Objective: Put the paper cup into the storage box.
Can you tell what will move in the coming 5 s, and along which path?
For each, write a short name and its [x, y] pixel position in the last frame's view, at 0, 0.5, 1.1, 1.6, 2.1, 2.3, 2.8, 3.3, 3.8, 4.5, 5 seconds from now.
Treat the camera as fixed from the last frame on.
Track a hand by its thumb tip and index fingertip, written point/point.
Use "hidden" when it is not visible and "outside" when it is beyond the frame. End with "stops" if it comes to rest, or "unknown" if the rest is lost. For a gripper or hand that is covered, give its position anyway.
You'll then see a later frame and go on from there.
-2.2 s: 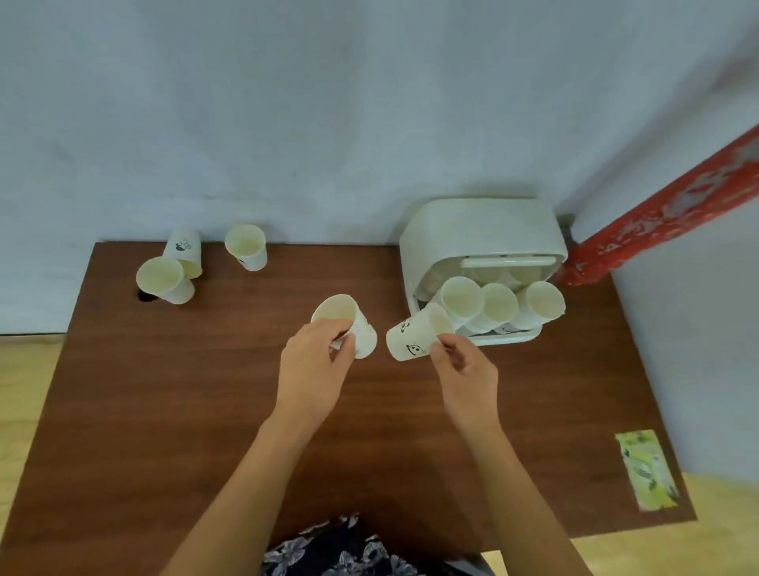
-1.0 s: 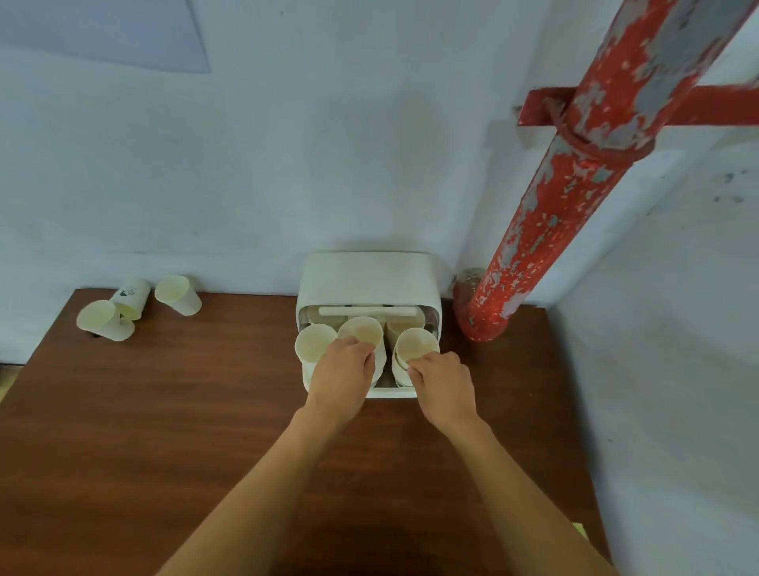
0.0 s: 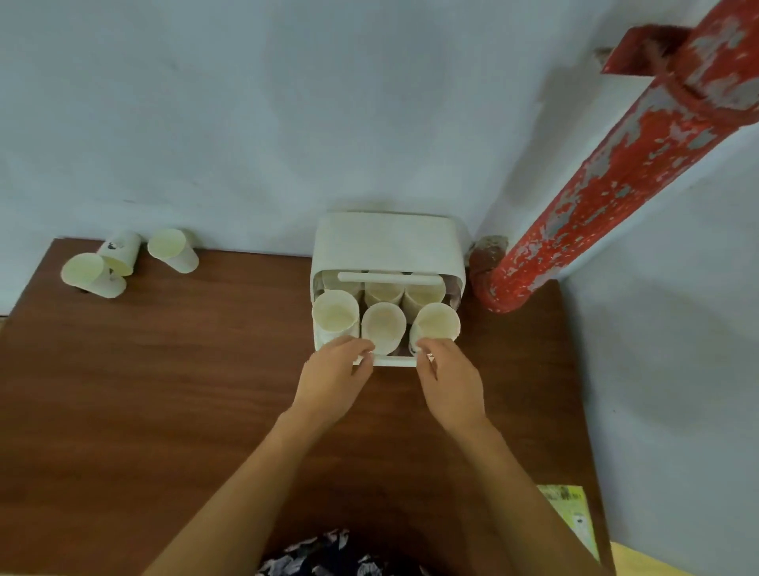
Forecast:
white paper cup: [93, 274] [93, 274] [93, 274] [90, 283] [136, 310] [170, 319] [343, 343] [389, 314] [392, 316] [388, 322] [387, 323]
white paper cup: [173, 251] [173, 251] [173, 251] [165, 267] [207, 313] [252, 334] [446, 340] [456, 317] [438, 324] [437, 324] [430, 326]
left hand: [370, 352]/[375, 343] [166, 338]/[170, 328] [84, 287]/[84, 270] [79, 290]/[85, 289] [114, 327]/[125, 323] [148, 340]/[162, 337] [333, 368]/[335, 391] [392, 331]/[389, 344] [400, 323]/[394, 343] [396, 331]/[393, 340] [223, 354]/[230, 343]
right hand: [421, 352]/[416, 341] [231, 344]/[237, 335] [150, 274]/[158, 261] [157, 274]/[158, 270] [191, 324]/[198, 316] [240, 348]/[247, 335] [445, 363]/[440, 349] [459, 334]/[453, 326] [440, 339]/[433, 346] [436, 342]/[427, 334] [289, 349]/[285, 342]

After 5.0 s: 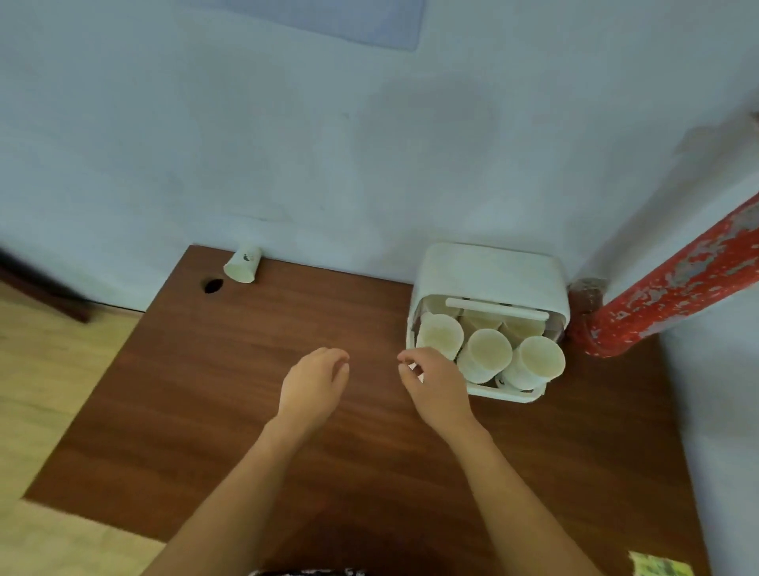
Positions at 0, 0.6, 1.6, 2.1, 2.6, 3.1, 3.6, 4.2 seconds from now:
white paper cup: [243, 264] [243, 264] [251, 293] [378, 342] [560, 352] [539, 361] [526, 358] [526, 358]
clear storage box lid with white handle: [497, 310] [497, 310] [497, 310] [497, 310] [497, 310] [497, 310] [497, 310] [489, 324]
left hand: [344, 360]/[347, 351] [214, 283]/[218, 277] [222, 279]/[223, 275] [311, 331]/[319, 318] [430, 360]/[432, 343] [449, 345]/[441, 326] [443, 341]/[436, 313] [461, 365]/[454, 312]
right hand: [402, 363]/[397, 356] [263, 301]/[263, 297] [247, 302]/[243, 296] [371, 356]/[375, 349] [563, 374]/[559, 363] [539, 370]/[530, 377] [540, 357]/[545, 340] [530, 348]/[521, 322]

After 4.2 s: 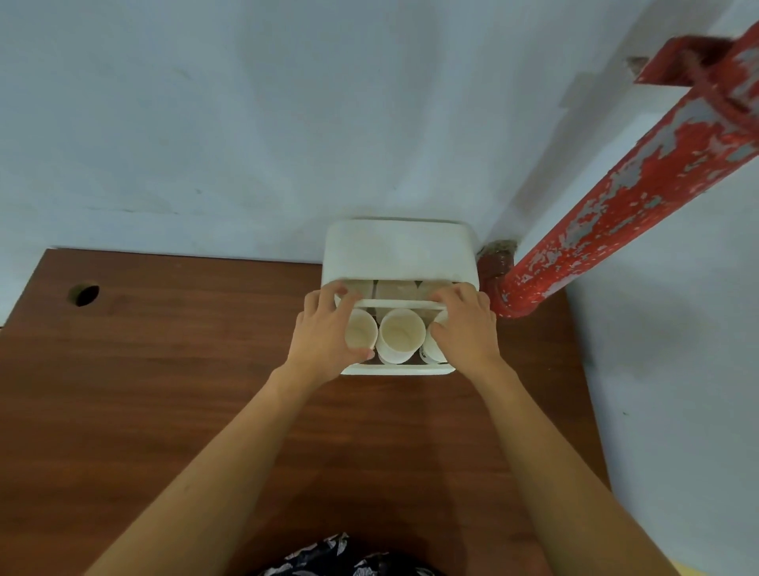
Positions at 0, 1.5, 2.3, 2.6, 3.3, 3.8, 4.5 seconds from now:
white paper cup: [402, 333] [402, 333] [403, 316] [404, 311] stops
white paper cup: [436, 334] [444, 309] stops
clear storage box lid with white handle: [400, 304] [403, 288] [403, 288] [403, 288] [409, 289] [406, 315] [405, 323]
stack of white paper cups: [359, 334] [359, 311] [358, 312] [359, 311] [364, 319] stops
stack of white paper cups: [400, 338] [400, 338] [401, 323] stops
stack of white paper cups: [433, 343] [440, 317] stops
left hand: [373, 353]/[360, 297] [356, 316]/[350, 308] [352, 322]/[346, 305] [349, 319]/[338, 309] [367, 328]/[368, 273] [368, 335]/[357, 312] [343, 344]/[352, 321]
right hand: [441, 324]/[432, 298] [419, 323]/[460, 296] [376, 338]/[397, 323] [378, 331]/[394, 320] [454, 332]/[460, 275] [453, 338]/[454, 311] [449, 339]/[452, 320]

